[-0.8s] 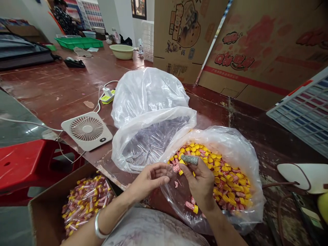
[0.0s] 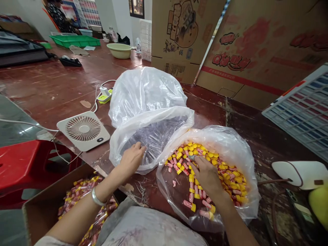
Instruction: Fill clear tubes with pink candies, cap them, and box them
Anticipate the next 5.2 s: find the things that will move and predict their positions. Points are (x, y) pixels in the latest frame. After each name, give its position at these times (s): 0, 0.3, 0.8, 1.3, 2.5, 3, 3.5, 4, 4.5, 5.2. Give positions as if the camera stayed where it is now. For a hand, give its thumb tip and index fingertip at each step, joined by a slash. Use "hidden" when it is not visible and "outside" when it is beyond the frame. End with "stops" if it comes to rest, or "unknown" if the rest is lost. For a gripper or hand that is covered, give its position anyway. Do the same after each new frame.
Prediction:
clear tubes with yellow caps: (144, 159) (140, 156) (149, 176) (153, 194) (150, 159) (152, 179) (129, 193) hidden hidden hidden
clear tubes with yellow caps: hidden hidden hidden hidden hidden hidden hidden hidden (133, 145) (166, 178)
pink candy with yellow cap: hidden hidden (177, 173) (170, 190) hidden hidden hidden hidden hidden hidden
left hand: (139, 154)/(145, 154) (146, 155)/(149, 152) (163, 179)/(167, 168) (166, 201)/(170, 195) (147, 158)/(149, 159) (163, 188)/(162, 184) (139, 208)/(140, 202) unknown
right hand: (189, 164)/(190, 164) (178, 166)/(178, 166) (184, 170)/(183, 171) (176, 186)/(173, 187) (182, 173)/(181, 175) (167, 184)/(165, 177) (156, 198)/(162, 177) (182, 169)/(180, 169) (182, 171)/(184, 173) (159, 190)/(164, 173)

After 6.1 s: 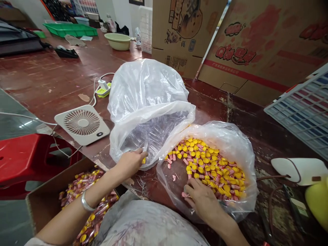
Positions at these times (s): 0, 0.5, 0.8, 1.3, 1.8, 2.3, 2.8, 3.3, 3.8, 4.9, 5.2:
clear tubes with yellow caps: (144, 160) (142, 168) (161, 181) (156, 164) (149, 144) (158, 172) (161, 167) (155, 141) (160, 161) hidden hidden
left hand: (140, 160)/(144, 159) (159, 169)/(161, 160) (163, 180)/(174, 172) (165, 166)/(170, 156) (149, 143)/(154, 140) (172, 179)/(170, 176) (174, 173)/(172, 174) (151, 142)/(156, 142) (169, 171)/(164, 170) (79, 179)/(67, 186) (114, 151)/(118, 149)
right hand: (188, 192)/(187, 195) (178, 166)/(178, 163) (175, 170)/(170, 163) (160, 188)/(168, 162) (186, 173)/(188, 174) (180, 168)/(180, 163) (162, 182)/(168, 166) (188, 169)/(186, 171) (185, 160)/(186, 155) (185, 185)/(186, 184) (185, 182)/(184, 184)

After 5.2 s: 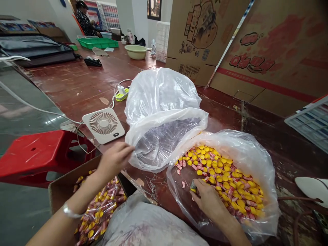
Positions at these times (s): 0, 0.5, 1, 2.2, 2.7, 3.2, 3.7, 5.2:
clear tubes with yellow caps: hidden (156, 152) (179, 172) (157, 167) (170, 173) (163, 151) (157, 153) hidden
pink candy with yellow cap: hidden (195, 176) (180, 169) hidden hidden hidden hidden hidden
left hand: (129, 151)/(132, 149) (160, 156)/(160, 151) (184, 174)/(185, 176) (167, 173)/(166, 171) (181, 179)/(180, 179) (168, 158)/(169, 156) (164, 159)/(162, 158) (95, 170)/(92, 175)
right hand: (195, 190)/(194, 192) (197, 177)/(200, 175) (173, 187)/(179, 167) (182, 168)/(181, 169) (171, 187)/(180, 168) (183, 172)/(186, 162) (187, 163)/(189, 163) (204, 185)/(207, 175)

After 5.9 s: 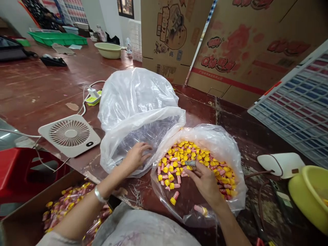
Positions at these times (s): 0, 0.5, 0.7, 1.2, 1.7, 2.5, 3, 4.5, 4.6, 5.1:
clear tubes with yellow caps: hidden (158, 171) (164, 173) (159, 174) (155, 174) (149, 155) (144, 151) hidden hidden hidden
left hand: (151, 153)/(152, 151) (163, 174)/(163, 177) (168, 177)/(168, 176) (137, 137)/(142, 136) (166, 178)/(166, 175) (148, 157)/(152, 157) (151, 156)/(149, 155) (71, 192)/(67, 195) (73, 177)/(73, 176) (131, 144)/(135, 144)
right hand: (186, 169)/(187, 168) (156, 186)/(159, 166) (154, 186)/(161, 169) (189, 180)/(189, 179) (179, 176)/(184, 175) (178, 177)/(183, 163) (179, 176)/(180, 177) (173, 185)/(174, 183) (174, 184)/(173, 183) (177, 180)/(178, 184)

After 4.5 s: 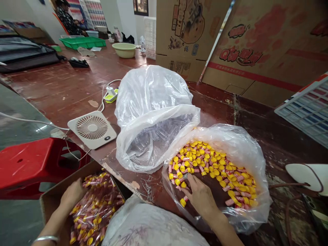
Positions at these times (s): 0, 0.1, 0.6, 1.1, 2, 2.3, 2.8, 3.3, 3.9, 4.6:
clear tubes with yellow caps: hidden hidden hidden (167, 172) (143, 150) (147, 158) (166, 174) (153, 144) (148, 145) (171, 169)
pink candy with yellow cap: hidden hidden hidden hidden hidden (185, 170) (178, 172) hidden hidden hidden
left hand: (92, 179)/(89, 182) (94, 167)/(94, 165) (144, 141)/(147, 141) (176, 180)/(174, 178) (142, 148)/(145, 148) (158, 162)/(158, 158) (178, 180)/(179, 177) (159, 150)/(159, 148) (158, 150)/(157, 149) (181, 174)/(182, 173)
right hand: (184, 185)/(185, 184) (185, 184)/(185, 183) (189, 181)/(190, 185) (174, 180)/(174, 169) (183, 177)/(183, 179) (185, 171)/(183, 171) (175, 183)/(179, 172) (189, 178)/(195, 163) (188, 180)/(185, 174) (179, 182)/(185, 172)

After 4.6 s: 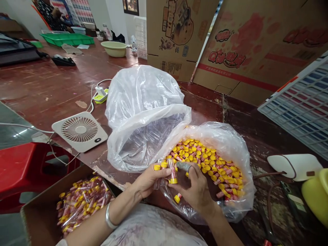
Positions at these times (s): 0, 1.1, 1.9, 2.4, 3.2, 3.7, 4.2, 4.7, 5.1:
clear tubes with yellow caps: hidden hidden (162, 168) (169, 172) (151, 162) (162, 169) (146, 138) (146, 144) (159, 165)
pink candy with yellow cap: hidden hidden hidden hidden (178, 166) (171, 169) hidden hidden hidden
left hand: (173, 171)/(174, 170) (80, 176)/(78, 177) (168, 173)/(171, 167) (177, 180)/(175, 178) (159, 165)/(160, 162) (174, 174)/(172, 177) (143, 138)/(148, 140) (149, 147)/(150, 145) (170, 173)/(170, 171)
right hand: (172, 179)/(178, 169) (187, 178)/(186, 175) (180, 166)/(181, 162) (160, 189)/(168, 170) (189, 164)/(185, 166) (162, 184)/(170, 168) (189, 162)/(190, 163) (186, 162)/(189, 163) (169, 175)/(168, 166)

